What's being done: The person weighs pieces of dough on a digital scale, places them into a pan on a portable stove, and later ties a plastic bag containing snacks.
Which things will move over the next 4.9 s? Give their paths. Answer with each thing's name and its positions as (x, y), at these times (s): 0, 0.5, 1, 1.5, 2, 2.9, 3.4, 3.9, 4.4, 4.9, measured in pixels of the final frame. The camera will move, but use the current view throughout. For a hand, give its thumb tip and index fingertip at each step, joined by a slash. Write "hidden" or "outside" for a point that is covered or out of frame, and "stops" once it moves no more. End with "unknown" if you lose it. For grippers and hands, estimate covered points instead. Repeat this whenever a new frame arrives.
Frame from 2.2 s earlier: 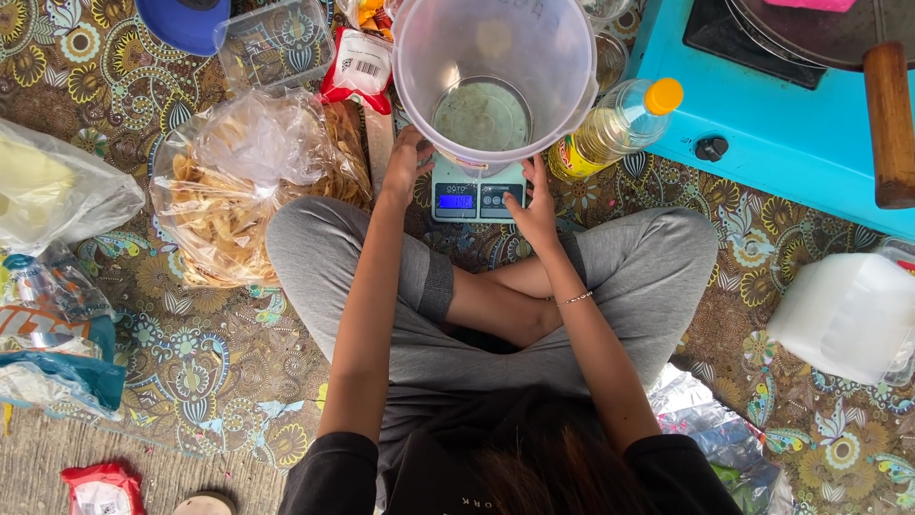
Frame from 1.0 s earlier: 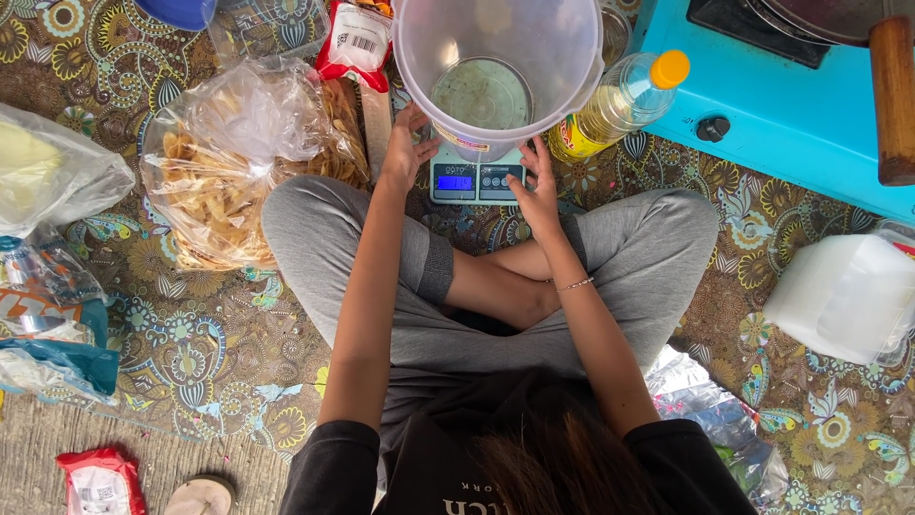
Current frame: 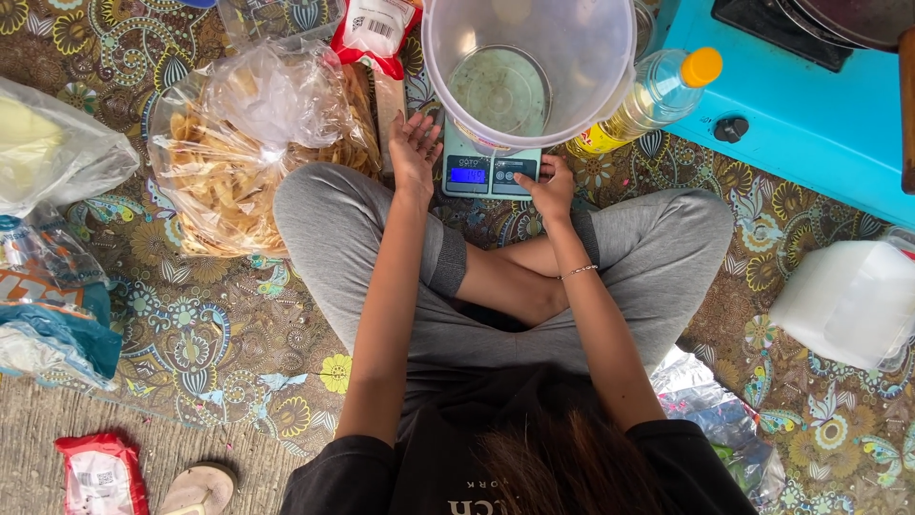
clear plastic bag of chips: (257, 160) (257, 160) (257, 160) (257, 160) (257, 160) (225, 179) (242, 183) (219, 308) (208, 292) (236, 279)
left hand: (397, 113)/(420, 113) (397, 113)/(420, 113) (397, 112)/(422, 112) (398, 111)/(424, 111) (405, 100)/(428, 104) (269, 142)/(255, 133) (190, 144)/(176, 135) (189, 267)/(161, 230) (253, 326)/(244, 293) (292, 346)/(280, 311)
right hand: (515, 170)/(538, 157) (515, 171)/(539, 156) (514, 171)/(538, 156) (515, 169)/(534, 157) (525, 155)/(541, 153) (530, 181)/(546, 167) (490, 251)/(503, 222) (302, 272)/(291, 253) (256, 302)/(252, 288) (300, 351)/(286, 324)

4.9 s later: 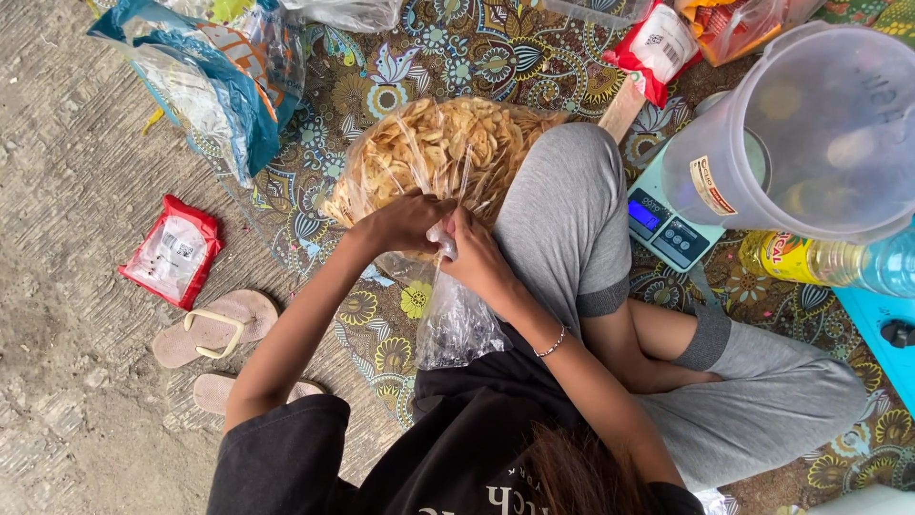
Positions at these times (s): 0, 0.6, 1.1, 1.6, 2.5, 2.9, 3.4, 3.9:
clear plastic bag of chips: (432, 172) (437, 166) (443, 166) (447, 171) (495, 190) (813, 381) outside outside
left hand: (436, 255)/(447, 221) (424, 238)/(424, 214) (438, 238)/(438, 221) (442, 251)/(441, 238) (421, 327)/(367, 303) outside outside unknown
right hand: (440, 264)/(448, 234) (438, 240)/(431, 224) (451, 247)/(439, 234) (463, 260)/(454, 236) (495, 370)/(440, 336) outside/(828, 511) outside outside

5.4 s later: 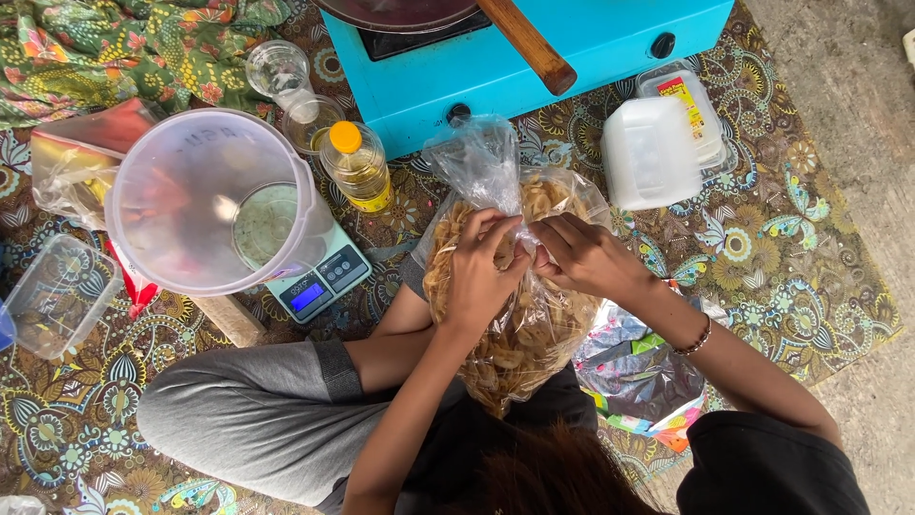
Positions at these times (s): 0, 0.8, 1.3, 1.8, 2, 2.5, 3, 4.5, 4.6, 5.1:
clear plastic bag of chips: (515, 293) (499, 301) (497, 291) (489, 286) (491, 289) (490, 294) (491, 305) (478, 311) (472, 317) (481, 316)
left hand: (518, 250)/(519, 223) (521, 282)/(531, 270) (534, 279)/(532, 244) (534, 295)/(528, 272) (529, 292)/(531, 275) (533, 297)/(520, 260) (541, 303)/(524, 263) (514, 304)/(494, 268) (520, 308)/(488, 270) (499, 311)/(498, 288)
right hand: (538, 246)/(533, 233) (546, 301)/(536, 291) (556, 296)/(558, 280) (547, 301)/(556, 278) (551, 305)/(556, 289) (558, 313)/(547, 285) (556, 311)/(546, 291) (582, 289)/(532, 281) (557, 304)/(526, 286) (510, 313)/(527, 310)

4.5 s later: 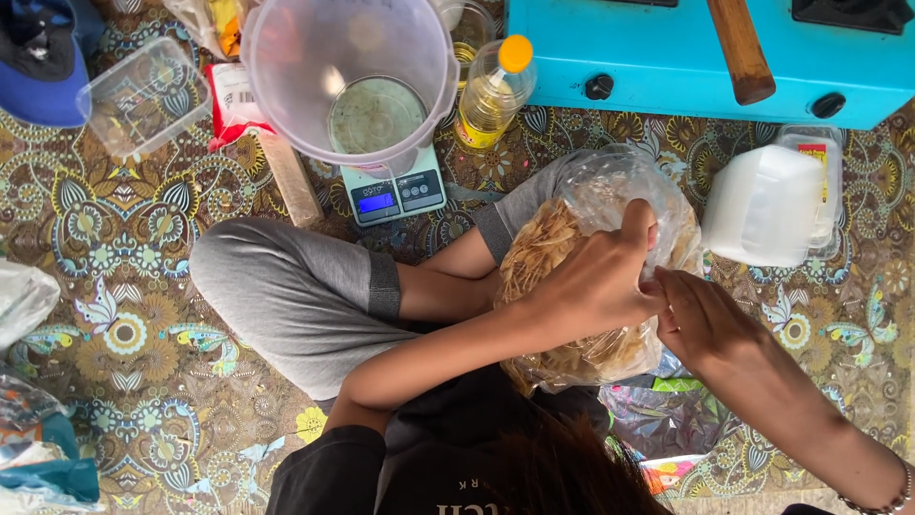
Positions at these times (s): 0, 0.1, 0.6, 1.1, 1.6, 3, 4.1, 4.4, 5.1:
clear plastic bag of chips: (593, 286) (588, 289) (590, 292) (600, 287) (617, 286) (606, 277) (615, 271) (578, 290) (559, 285)
left hand: (645, 293)/(648, 250) (654, 300)/(642, 249) (613, 294)/(628, 271) (600, 306)/(607, 300) (669, 275)/(663, 246) (642, 281)/(642, 253) (637, 338)/(615, 320) (595, 267)/(587, 270) (597, 243)/(584, 218)
right hand: (708, 309)/(663, 280) (679, 312)/(657, 282) (621, 302)/(638, 306) (623, 322)/(645, 321) (677, 280)/(677, 272) (653, 297)/(657, 277) (647, 346)/(650, 362) (606, 297)/(635, 276) (617, 250)/(621, 229)

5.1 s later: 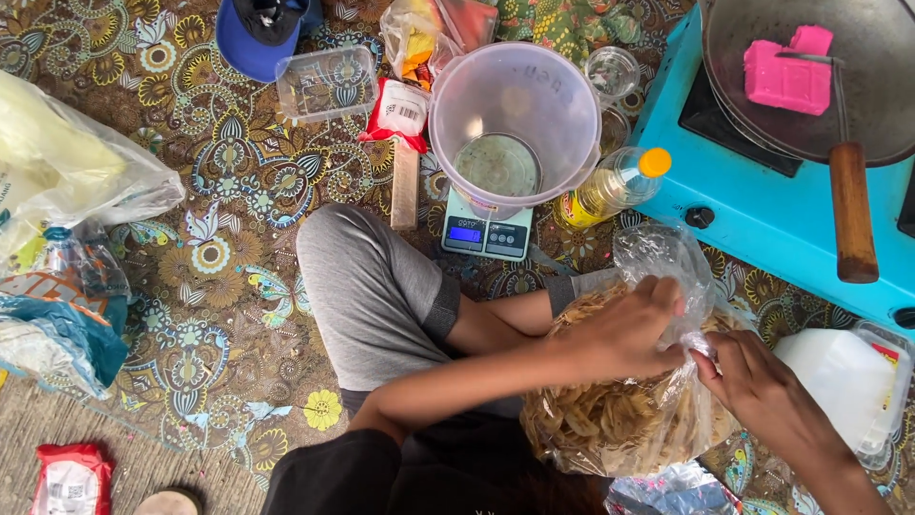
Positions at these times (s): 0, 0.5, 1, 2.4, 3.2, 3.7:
clear plastic bag of chips: (629, 372) (621, 378) (611, 387) (656, 389) (662, 387) (661, 381)
left hand: (685, 347)/(678, 321) (675, 376)/(687, 356) (667, 404)/(668, 385) (703, 402)/(709, 374) (681, 385)/(705, 379) (657, 369)/(686, 365)
right hand: (694, 362)/(707, 344) (681, 392)/(686, 381) (686, 438)/(687, 420) (754, 415)/(735, 416) (693, 401)/(711, 413) (682, 395)/(691, 398)

